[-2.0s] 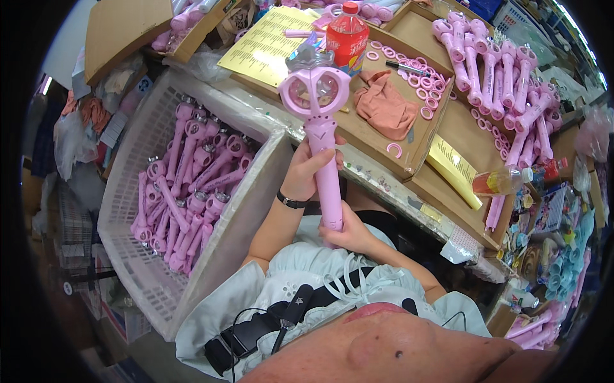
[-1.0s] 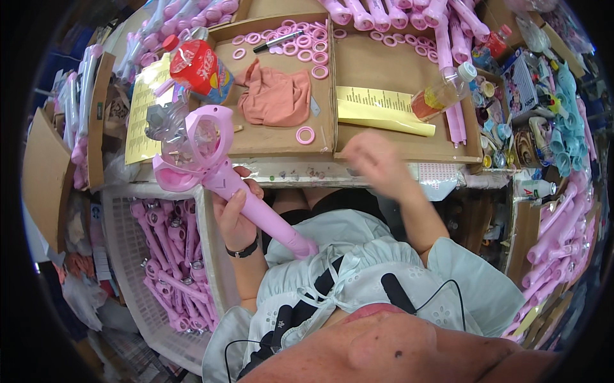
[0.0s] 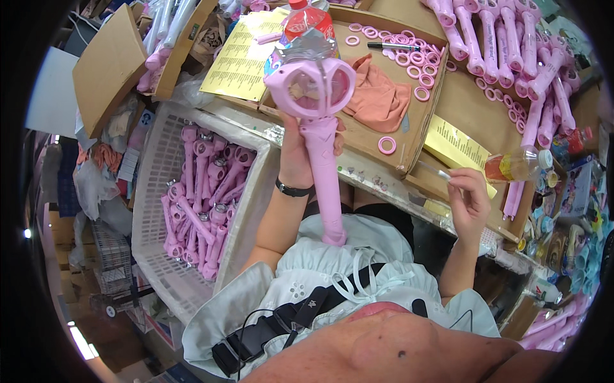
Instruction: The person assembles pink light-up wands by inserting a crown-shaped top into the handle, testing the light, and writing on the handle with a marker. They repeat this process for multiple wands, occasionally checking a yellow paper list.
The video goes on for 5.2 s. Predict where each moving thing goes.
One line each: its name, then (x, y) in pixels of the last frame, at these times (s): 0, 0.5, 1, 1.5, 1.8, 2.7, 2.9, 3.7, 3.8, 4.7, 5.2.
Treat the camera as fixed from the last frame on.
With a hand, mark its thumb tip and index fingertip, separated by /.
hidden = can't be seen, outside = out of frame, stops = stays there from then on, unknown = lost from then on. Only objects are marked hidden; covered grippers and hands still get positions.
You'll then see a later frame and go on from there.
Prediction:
pink wand with silver crown: (319, 142) (307, 169) (303, 169) (307, 171) (304, 168) (290, 153) (305, 151) (321, 150) (327, 145) (325, 151) (319, 152)
small white-handled metal tool: (439, 172) (331, 177) (342, 171) (342, 172) (334, 169) (356, 175) (344, 199) (360, 201) (364, 200) (362, 207) (362, 210)
left hand: (272, 113)/(329, 106) (253, 144)/(315, 129) (273, 153)/(310, 142) (304, 167)/(310, 146) (296, 161)/(309, 148) (247, 132)/(302, 126) (261, 141)/(318, 127) (287, 140)/(325, 115) (333, 161)/(335, 136) (321, 169)/(336, 134) (285, 174)/(325, 133)
right hand: (446, 184)/(450, 177) (357, 192)/(345, 193) (358, 178)/(352, 174) (352, 171)/(339, 180) (338, 172)/(336, 177) (337, 187)/(345, 182) (315, 212)/(337, 198) (326, 214)/(348, 200) (330, 212)/(352, 201) (329, 218)/(351, 207) (328, 221)/(350, 209)

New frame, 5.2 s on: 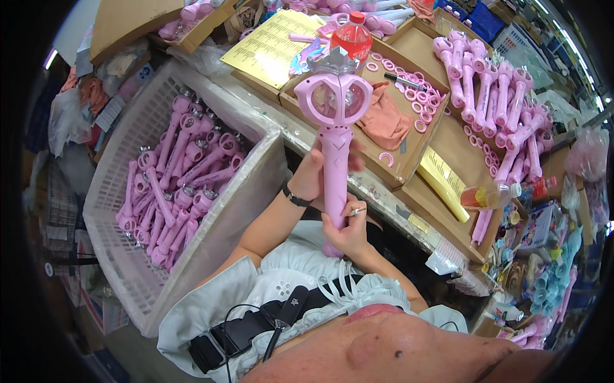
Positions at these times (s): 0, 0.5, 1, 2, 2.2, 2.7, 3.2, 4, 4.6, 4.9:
pink wand with silver crown: (336, 146) (329, 150) (317, 138) (326, 149) (326, 144) (334, 158) (335, 165) (332, 164) stops
small white-handled metal tool: (356, 212) (354, 213) (356, 191) (358, 150) (363, 155) (367, 171) (367, 180) (362, 179) (362, 178) (364, 184)
left hand: (312, 154)/(347, 131) (335, 167)/(334, 138) (284, 108)/(328, 113) (318, 120)/(329, 109) (337, 136)/(323, 101) (355, 170)/(321, 118) (356, 180)/(325, 122) (351, 180)/(320, 124) stops
right hand: (320, 218)/(345, 209) (317, 219)/(342, 210) (348, 198)/(347, 199) (360, 158)/(366, 151) (362, 161)/(367, 154) (369, 174)/(371, 169) (366, 185)/(369, 179) (364, 185)/(366, 179) (361, 183)/(363, 179) (359, 184)/(364, 179)

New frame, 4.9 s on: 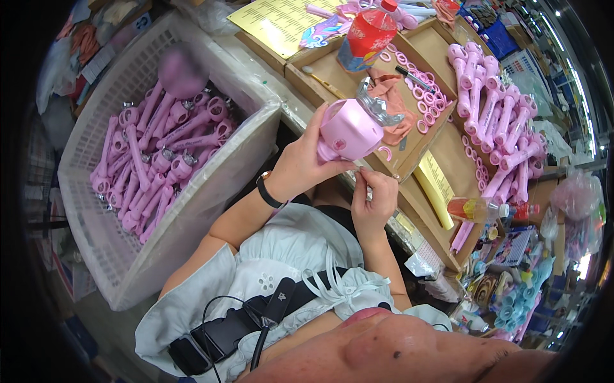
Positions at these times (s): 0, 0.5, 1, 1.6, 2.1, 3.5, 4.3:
pink wand with silver crown: (334, 146) (331, 151) (336, 157) (329, 129) (336, 131) (335, 131) (337, 140)
small white-handled metal tool: (363, 177) (352, 175) (350, 187) (347, 200) stops
left hand: (351, 168)/(325, 103) (350, 169)/(324, 105) (345, 175)/(328, 109) (306, 107)/(342, 95) (344, 149)/(348, 128) (315, 102)/(325, 90) (328, 105)/(313, 78)
right hand: (357, 175)/(364, 172) (356, 177)/(360, 173) (353, 182)/(349, 182) (311, 202)/(338, 199) (314, 200)/(341, 200) (328, 198)/(353, 195) (323, 211)/(347, 203)

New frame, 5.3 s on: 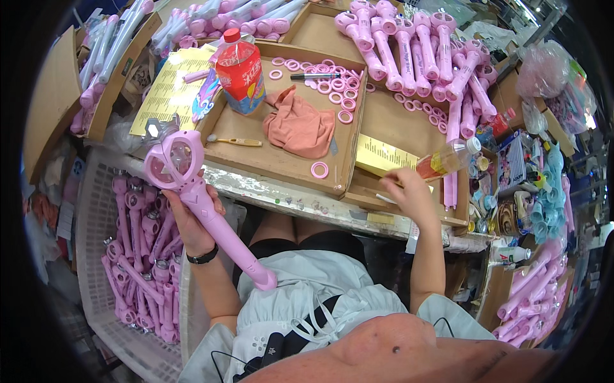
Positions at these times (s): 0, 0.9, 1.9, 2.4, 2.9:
pink wand with silver crown: (200, 204) (208, 206) (212, 203) stops
left hand: (162, 193)/(200, 169) (174, 194)/(209, 174) (180, 191)/(213, 173) stops
right hand: (384, 182)/(390, 176) (371, 152)/(373, 139) stops

